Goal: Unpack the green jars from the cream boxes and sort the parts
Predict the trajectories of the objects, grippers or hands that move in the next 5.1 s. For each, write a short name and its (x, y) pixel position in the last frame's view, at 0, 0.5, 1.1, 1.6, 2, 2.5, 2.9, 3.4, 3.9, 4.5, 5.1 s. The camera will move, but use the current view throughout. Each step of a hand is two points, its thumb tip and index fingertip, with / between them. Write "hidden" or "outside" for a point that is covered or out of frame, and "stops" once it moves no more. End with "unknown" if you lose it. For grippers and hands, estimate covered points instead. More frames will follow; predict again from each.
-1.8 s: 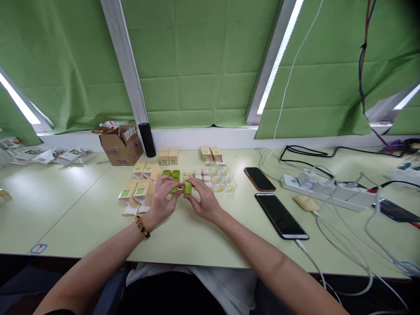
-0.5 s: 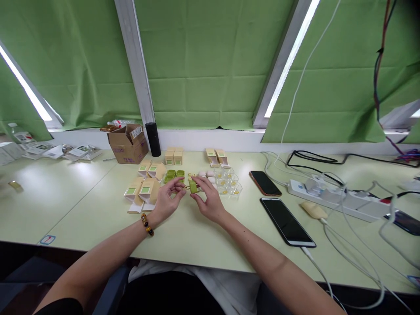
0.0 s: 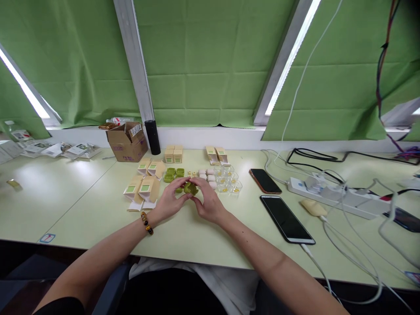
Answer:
green square jar shell: (190, 187) (186, 184) (190, 191) (190, 191) (191, 190) (190, 188) (190, 187) (173, 178) (171, 172) (168, 172) (169, 180)
small gold ring: hidden (186, 183) (188, 185) (190, 188) (191, 190) (191, 188) (190, 187) (197, 182) hidden hidden hidden
left hand: (191, 193)/(191, 178) (188, 190)/(184, 176) (191, 196)/(192, 186) (190, 196)/(193, 186) (191, 195)/(191, 185) (190, 193)/(189, 183) (188, 190)/(188, 181) (178, 180)/(177, 173) (166, 168)/(172, 176) (164, 167)/(167, 173) (168, 176)/(169, 179)
right hand: (193, 196)/(190, 181) (199, 189)/(196, 180) (196, 190)/(190, 190) (195, 190)/(192, 194) (196, 190)/(194, 195) (195, 191)/(193, 194) (196, 192)/(192, 195) (200, 181)/(198, 185) (194, 181)/(191, 183) (196, 188)/(195, 191) (192, 201)/(192, 204)

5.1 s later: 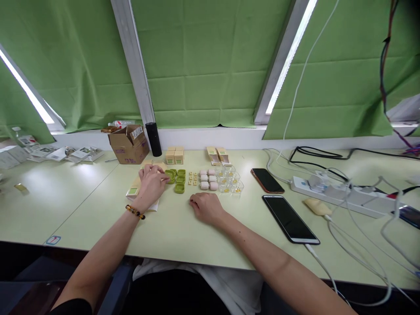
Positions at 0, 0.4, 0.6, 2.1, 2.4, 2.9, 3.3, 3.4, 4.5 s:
left hand: (169, 177)/(170, 181) (172, 186)/(166, 190) (172, 188)/(165, 193) (166, 188)/(165, 192) (165, 188)/(164, 192) (167, 183)/(164, 185) (163, 168)/(165, 164) (164, 162)/(167, 156) (177, 161)/(179, 156)
right hand: (194, 202)/(194, 205) (194, 202)/(193, 205) (194, 203)/(194, 206) (184, 204)/(181, 193) (185, 205)/(185, 199) (188, 205)/(189, 204) stops

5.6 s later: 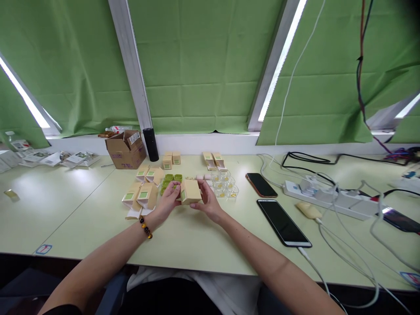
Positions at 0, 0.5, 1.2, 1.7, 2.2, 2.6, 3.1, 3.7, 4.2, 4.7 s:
left hand: (182, 185)/(181, 186) (182, 188)/(180, 187) (189, 198)/(181, 184) (180, 199)/(184, 191) (181, 200)/(188, 193) (184, 202)/(191, 195) (185, 206)/(192, 198) (186, 207)/(187, 195) (189, 205)/(187, 194) (187, 203)/(188, 182)
right hand: (189, 205)/(194, 183) (188, 201)/(196, 179) (196, 199)/(198, 180) (189, 205)/(191, 185) (190, 204)/(190, 184) (192, 206)/(190, 184) (194, 207)/(191, 184) (198, 202)/(198, 182) (209, 185)/(209, 176) (207, 193)/(197, 194)

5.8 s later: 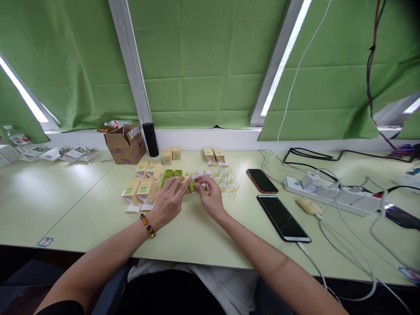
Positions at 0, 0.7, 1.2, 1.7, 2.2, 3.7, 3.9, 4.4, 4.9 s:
cream box with green label: (184, 186) (171, 169) (174, 174) (185, 184) (188, 177) stops
green jar with clear base: (192, 186) (191, 196) (190, 201) stops
left hand: (179, 193)/(192, 177) (172, 176)/(165, 161) (169, 173)/(178, 169) (175, 181)/(181, 174) (184, 193)/(181, 173) (184, 196)/(181, 175) (183, 193)/(181, 174) (183, 192)/(182, 174) (184, 200)/(185, 173)
right hand: (196, 184)/(197, 186) (193, 190)/(194, 192) (194, 188)/(192, 186) (188, 191)/(188, 185) (192, 185)/(194, 178) (189, 186)/(191, 180) (188, 187)/(191, 180) (189, 187)/(190, 181) (192, 183)/(190, 180)

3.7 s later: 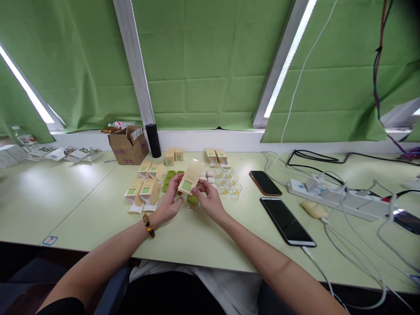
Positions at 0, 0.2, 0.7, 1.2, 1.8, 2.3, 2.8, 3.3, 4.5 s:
left hand: (186, 197)/(184, 176) (186, 194)/(184, 175) (185, 193)/(184, 175) (186, 201)/(187, 174) (189, 194)/(187, 175) (188, 193)/(185, 175) (188, 192)/(185, 176) (189, 193)/(184, 175) (186, 186)/(188, 186)

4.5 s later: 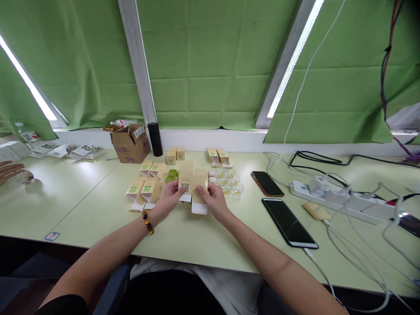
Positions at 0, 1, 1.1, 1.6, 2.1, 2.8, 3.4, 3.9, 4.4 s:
cream box with green label: (193, 182) (196, 194) (198, 195) (191, 172) (196, 172) (192, 149) (200, 157) stops
left hand: (188, 185)/(190, 185) (182, 189)/(184, 191) (182, 191)/(186, 192) (185, 183)/(183, 181) (187, 180)/(179, 168) (186, 154)/(187, 151) (201, 160)/(201, 154) (201, 171)/(205, 166) (209, 170)/(207, 166)
right hand: (197, 186)/(194, 186) (195, 191)/(204, 172) (196, 189)/(204, 171) (198, 185)/(196, 187) (200, 181)/(197, 186) (203, 184)/(201, 189) (198, 191)/(196, 197) stops

